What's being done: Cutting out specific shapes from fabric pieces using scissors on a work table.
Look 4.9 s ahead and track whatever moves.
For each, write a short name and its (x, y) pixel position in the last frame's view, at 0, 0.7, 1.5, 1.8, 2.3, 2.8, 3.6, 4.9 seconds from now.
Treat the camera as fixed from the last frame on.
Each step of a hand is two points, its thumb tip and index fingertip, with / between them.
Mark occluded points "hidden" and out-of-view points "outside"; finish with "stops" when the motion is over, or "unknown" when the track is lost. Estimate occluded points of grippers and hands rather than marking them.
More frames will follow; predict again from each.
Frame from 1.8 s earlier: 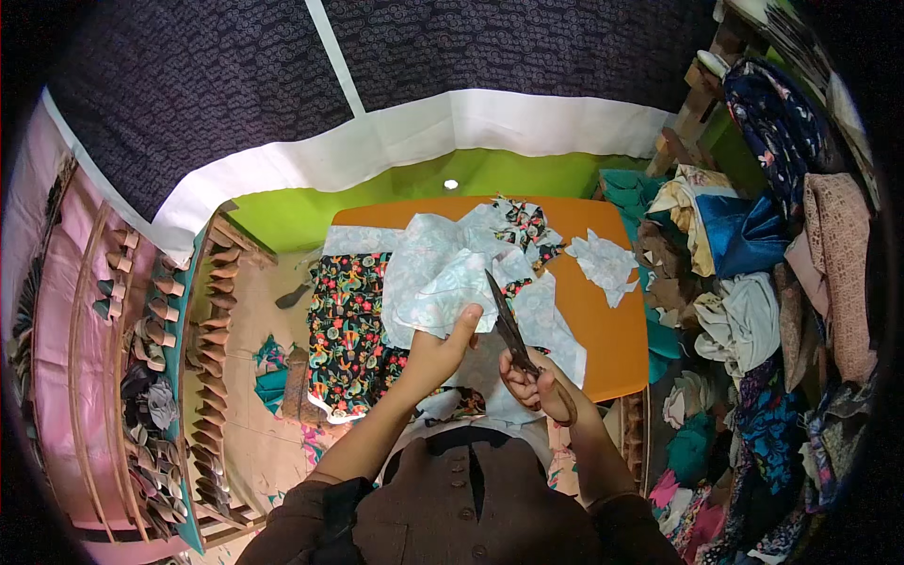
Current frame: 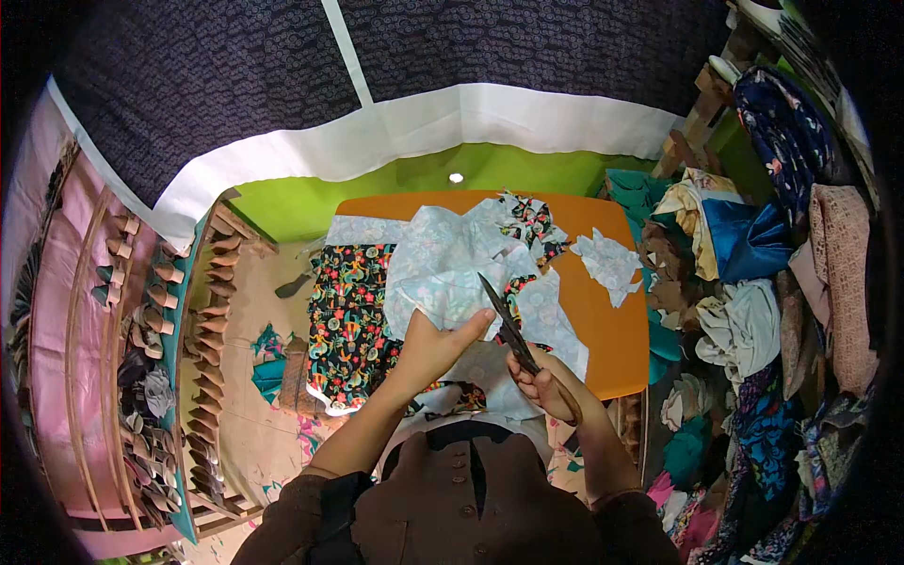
left hand: (489, 313)/(480, 297) (497, 315)/(482, 288) (488, 306)/(480, 303) (489, 314)/(479, 311) (483, 309)/(467, 326) (483, 317)/(467, 326) (482, 313)/(468, 324) (487, 298)/(469, 310)
right hand: (553, 354)/(509, 365) (552, 369)/(509, 359) (548, 339)/(508, 359) (544, 350)/(502, 352) (538, 369)/(503, 353) (532, 365)/(507, 360) (535, 367)/(501, 360) (532, 357)/(500, 342)

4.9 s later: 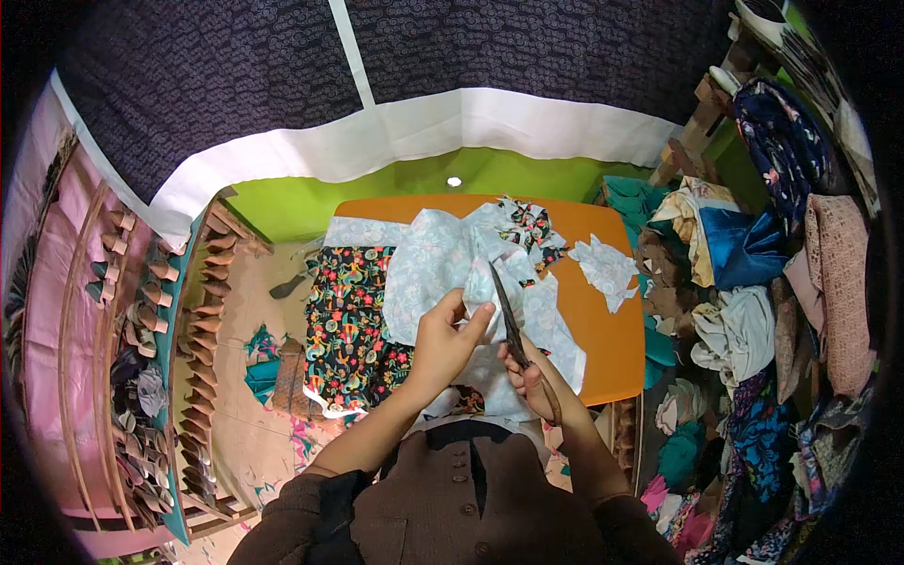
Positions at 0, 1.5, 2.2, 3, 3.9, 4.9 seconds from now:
left hand: (488, 308)/(469, 319) (488, 308)/(475, 317) (488, 307)/(480, 307) (483, 299)/(477, 303) (487, 312)/(489, 308) (483, 308)/(482, 315)
right hand: (533, 367)/(499, 352) (527, 368)/(494, 363) (522, 365)/(495, 359) (535, 366)/(495, 366) (533, 374)/(499, 370) (533, 371)/(487, 366)

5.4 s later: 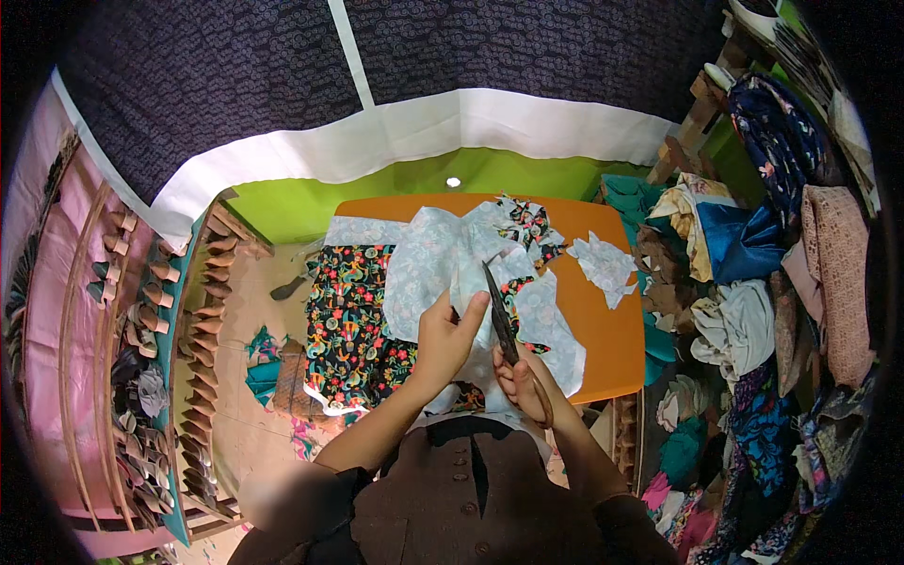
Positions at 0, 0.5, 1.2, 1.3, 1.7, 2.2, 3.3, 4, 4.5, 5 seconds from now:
large metal tailor's scissors: (508, 343) (513, 346) (520, 348) (520, 347) (518, 348) (518, 350) (520, 348) (515, 342) (514, 342) (542, 330)
left hand: (481, 296)/(480, 299) (493, 307)/(489, 308) (500, 315)/(491, 321) (502, 316)/(492, 321) (495, 304)/(477, 322) (497, 312)/(483, 330) (494, 315)/(487, 316) (489, 313)/(477, 323) (487, 324)/(474, 335) (460, 281)/(477, 281)
right hand: (524, 363)/(494, 359) (535, 355)/(499, 369) (546, 359)/(508, 367) (542, 358)/(507, 369) (525, 376)/(505, 364) (542, 378)/(508, 366) (527, 379)/(513, 370) (535, 369)/(505, 363) (524, 368)/(509, 360) (540, 323)/(523, 335)

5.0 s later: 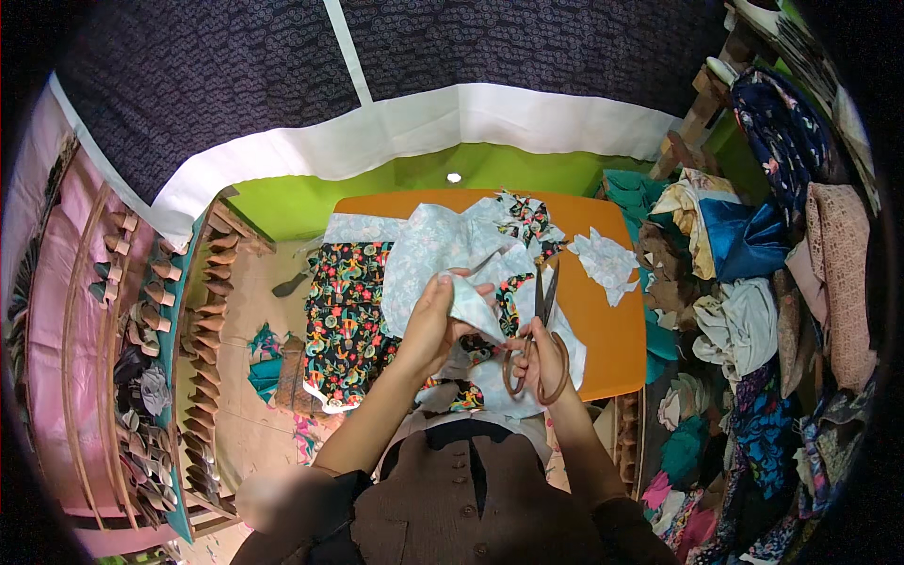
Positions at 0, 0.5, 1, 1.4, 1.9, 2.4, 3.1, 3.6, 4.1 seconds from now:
large metal tailor's scissors: (540, 328) (571, 305) (608, 277) (618, 285) (635, 339) (631, 328) stops
curved pale blue fabric cutout: (475, 307) (536, 303) (594, 333) (610, 337) (588, 295) (591, 282) stops
left hand: (454, 279)/(472, 278) (501, 330)/(504, 314) (595, 362)/(595, 359) (614, 348)/(615, 340) (608, 310)/(599, 315) (613, 302)/(603, 308) (618, 293)/(605, 301) (612, 299)/(597, 307) (619, 303)/(602, 294)
right hand: (538, 321)/(521, 333) (551, 310)/(559, 302) (599, 303)/(592, 284) (608, 297)/(599, 296) (663, 356)/(616, 351) (652, 346)/(617, 346) (661, 336)/(619, 344) (661, 343)/(618, 344) (655, 345)/(619, 344)

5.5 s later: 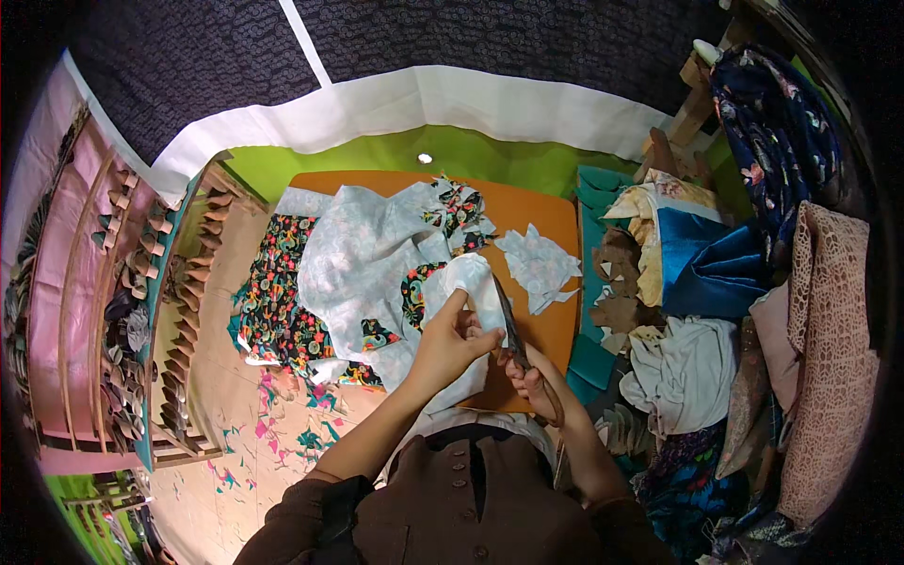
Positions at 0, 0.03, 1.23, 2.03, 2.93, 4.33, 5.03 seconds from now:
large metal tailor's scissors: (516, 346) (516, 345) (514, 347) (510, 352) (512, 357) (504, 357) (466, 344)
curved pale blue fabric cutout: (470, 287) (470, 285) (464, 290) (461, 288) (458, 291) (456, 297) (428, 286)
left hand: (498, 333)/(485, 309) (498, 332)/(485, 307) (497, 327)/(475, 300) (496, 317)/(459, 315) (491, 318)/(451, 320) (486, 333)/(453, 315) (451, 328)/(424, 302)
right hand: (528, 368)/(505, 367) (529, 369)/(505, 364) (524, 367)/(504, 368) (530, 370)/(495, 365) (511, 382)/(498, 364) (518, 380)/(493, 375) (479, 371)/(461, 368)

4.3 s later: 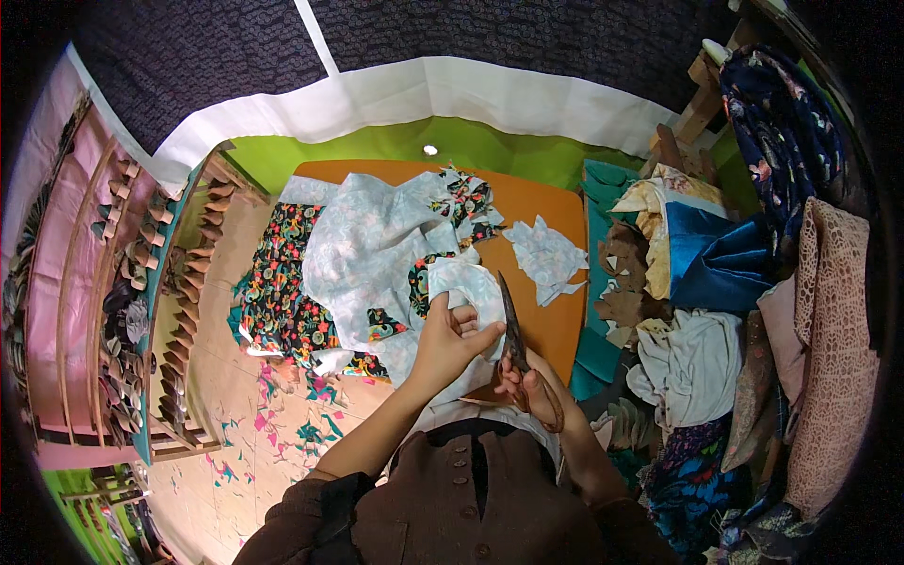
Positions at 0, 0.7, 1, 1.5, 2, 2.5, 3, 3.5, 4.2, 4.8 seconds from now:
large metal tailor's scissors: (517, 349) (479, 336) (467, 335) (436, 339) (414, 332) (404, 323) (399, 317) (400, 325) (404, 326) (396, 324)
curved pale blue fabric cutout: (469, 288) (440, 277) (426, 276) (396, 272) (383, 265) (375, 257) (371, 252) (363, 251) (360, 253) (367, 260)
left hand: (499, 324)/(465, 307) (464, 320)/(435, 293) (447, 318)/(422, 294) (422, 297)/(398, 289) (406, 300)/(381, 297) (396, 294)/(374, 289) (390, 295)/(365, 297) (386, 278)/(374, 255) (385, 288)/(365, 237) (387, 297)/(375, 263)
right hand: (533, 371)/(504, 367) (494, 362)/(472, 360) (478, 364)/(458, 355) (427, 368)/(433, 356) (401, 355)/(410, 344) (393, 339)/(396, 339) (391, 335)/(397, 338) (383, 344)/(399, 339) (387, 343)/(399, 340) (384, 342)/(392, 339)

